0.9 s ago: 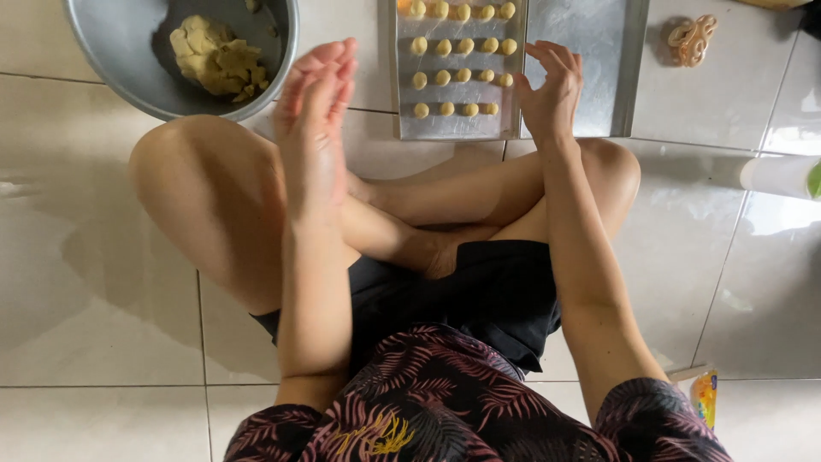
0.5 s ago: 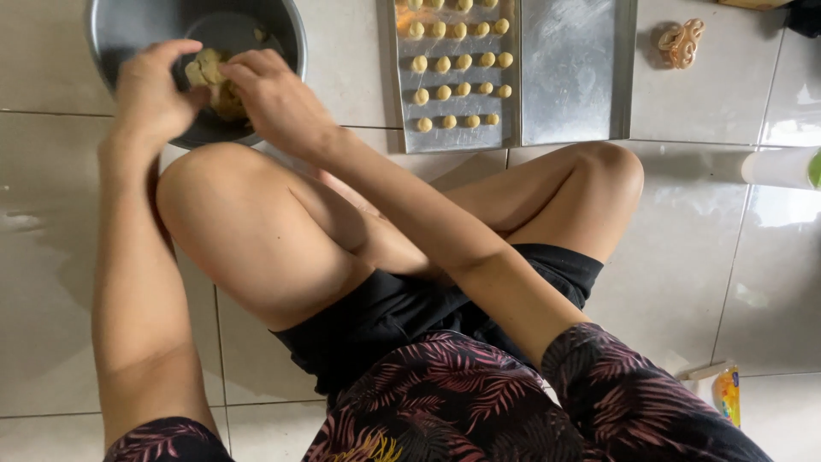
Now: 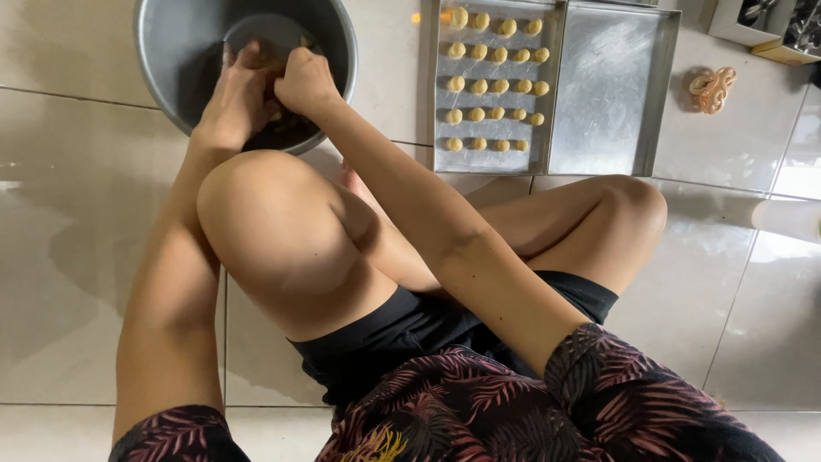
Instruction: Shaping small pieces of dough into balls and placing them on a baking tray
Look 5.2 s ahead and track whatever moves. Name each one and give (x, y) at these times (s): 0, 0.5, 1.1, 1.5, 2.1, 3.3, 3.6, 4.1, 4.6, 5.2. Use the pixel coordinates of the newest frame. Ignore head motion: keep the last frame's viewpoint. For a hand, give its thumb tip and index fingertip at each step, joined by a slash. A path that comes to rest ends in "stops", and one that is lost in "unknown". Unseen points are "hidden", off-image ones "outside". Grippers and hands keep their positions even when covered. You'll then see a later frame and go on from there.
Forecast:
small dough ball: hidden hidden (388, 139) (561, 282) (583, 291) (559, 265) (560, 256) (594, 246) (568, 269) (559, 269)
left hand: (266, 102)/(284, 78) (258, 89)/(268, 87) (282, 113)/(284, 76) (557, 295)/(577, 264) (598, 312)/(605, 283) (562, 279)/(547, 263) (550, 270)/(537, 265) (578, 310)/(605, 282) (575, 271)/(572, 250) (552, 265)/(552, 249)
right hand: (292, 84)/(293, 82) (288, 103)/(290, 99) (401, 169)/(398, 157) (551, 279)/(574, 268) (573, 280)/(582, 269) (562, 279)/(572, 265) (560, 266)/(576, 267) (584, 261)/(596, 244) (541, 274)/(570, 246) (546, 277)/(560, 248)

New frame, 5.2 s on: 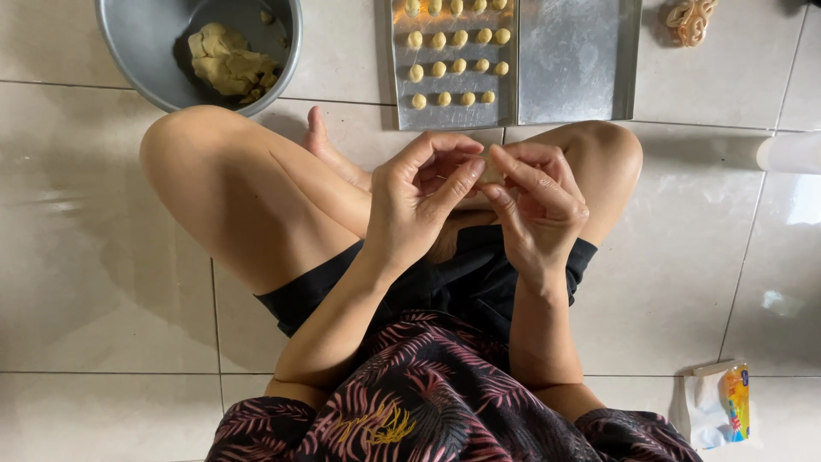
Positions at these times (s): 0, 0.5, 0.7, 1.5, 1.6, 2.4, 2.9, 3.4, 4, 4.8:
small dough ball: (490, 169) (488, 172) (482, 171) (481, 178) (472, 172) (372, 158) (371, 145) (463, 172) (459, 177) (453, 183)
tiny dough scrap: hidden hidden hidden hidden hidden outside outside (229, 9) (229, 9) hidden
left hand: (478, 162)/(479, 147) (484, 165)/(487, 148) (497, 177)/(493, 146) (482, 167)/(481, 157) (473, 162)/(473, 156) (382, 168)/(381, 147) (361, 147)/(378, 92) (437, 104)/(514, 72) (408, 109)/(505, 66) (400, 89)/(508, 48)
right hand: (481, 182)/(494, 152) (475, 184)/(490, 161) (484, 177)/(496, 170) (481, 174)/(488, 166) (469, 177)/(481, 163) outside (403, 116)/(410, 75) (440, 200)/(472, 63) (413, 225)/(420, 78) (453, 201)/(459, 175)

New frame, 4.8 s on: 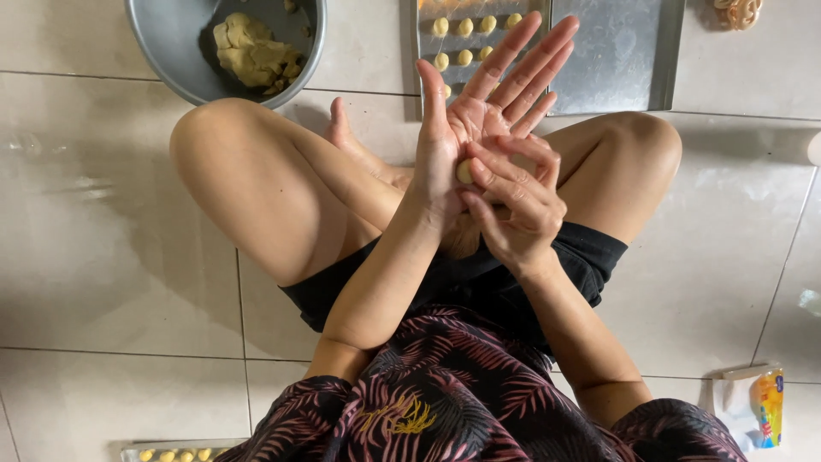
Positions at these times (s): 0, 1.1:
small dough ball: (467, 171) (481, 109)
left hand: (413, 72)/(528, 26) (390, 66)/(393, 50)
right hand: (466, 190)/(474, 163) (479, 111)/(480, 97)

